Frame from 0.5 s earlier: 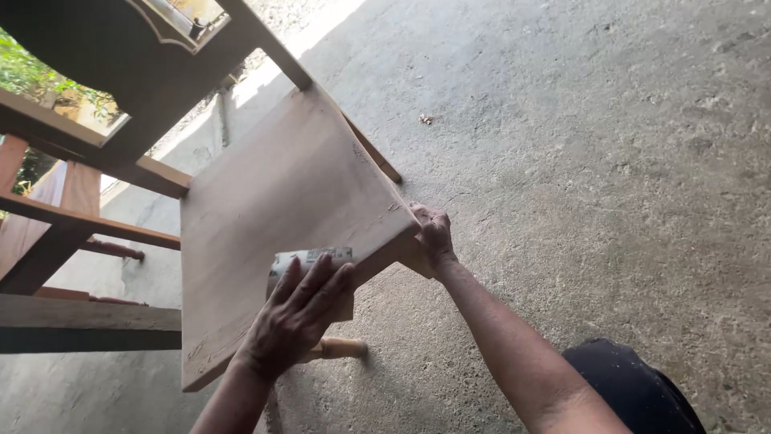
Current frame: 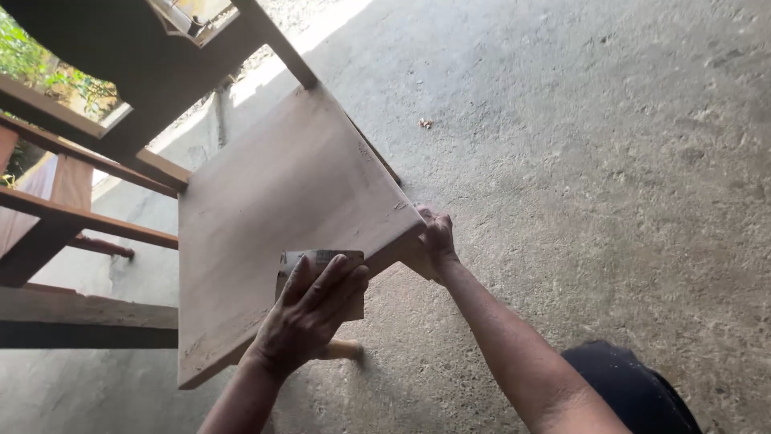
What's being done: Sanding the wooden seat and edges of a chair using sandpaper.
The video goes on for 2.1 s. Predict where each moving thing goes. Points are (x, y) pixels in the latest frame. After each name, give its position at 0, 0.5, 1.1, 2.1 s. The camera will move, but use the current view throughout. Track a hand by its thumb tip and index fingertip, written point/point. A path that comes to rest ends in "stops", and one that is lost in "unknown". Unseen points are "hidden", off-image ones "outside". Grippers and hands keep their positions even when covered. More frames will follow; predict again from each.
folded sandpaper sheet: (320, 282) (338, 266) (395, 223) (331, 247)
left hand: (360, 354)/(366, 279) (363, 285)/(384, 260) (411, 253)/(438, 227) (360, 254)/(356, 230)
right hand: (422, 204)/(407, 215) (424, 200)/(406, 211) (434, 208)/(399, 209) (443, 181)/(426, 175)

